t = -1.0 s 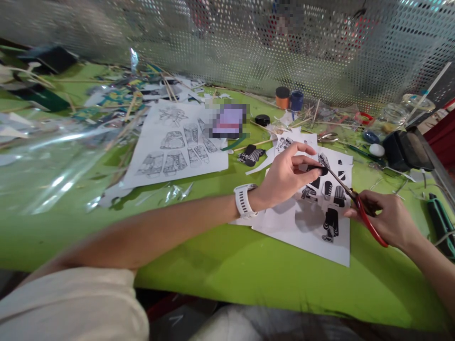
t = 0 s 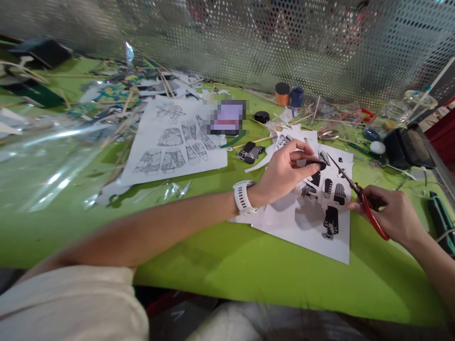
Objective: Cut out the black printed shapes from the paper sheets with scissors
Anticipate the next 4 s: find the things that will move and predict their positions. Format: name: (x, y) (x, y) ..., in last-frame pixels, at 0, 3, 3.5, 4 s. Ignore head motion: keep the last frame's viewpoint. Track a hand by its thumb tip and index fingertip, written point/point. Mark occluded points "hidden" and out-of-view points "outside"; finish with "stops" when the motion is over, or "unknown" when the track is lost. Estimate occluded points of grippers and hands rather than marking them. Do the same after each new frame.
small black printed cutout: (319, 165) (324, 165) (326, 169) (327, 170)
left hand: (322, 167)/(314, 159) (323, 167)/(318, 163) (325, 169)/(320, 165) (325, 171)/(321, 167)

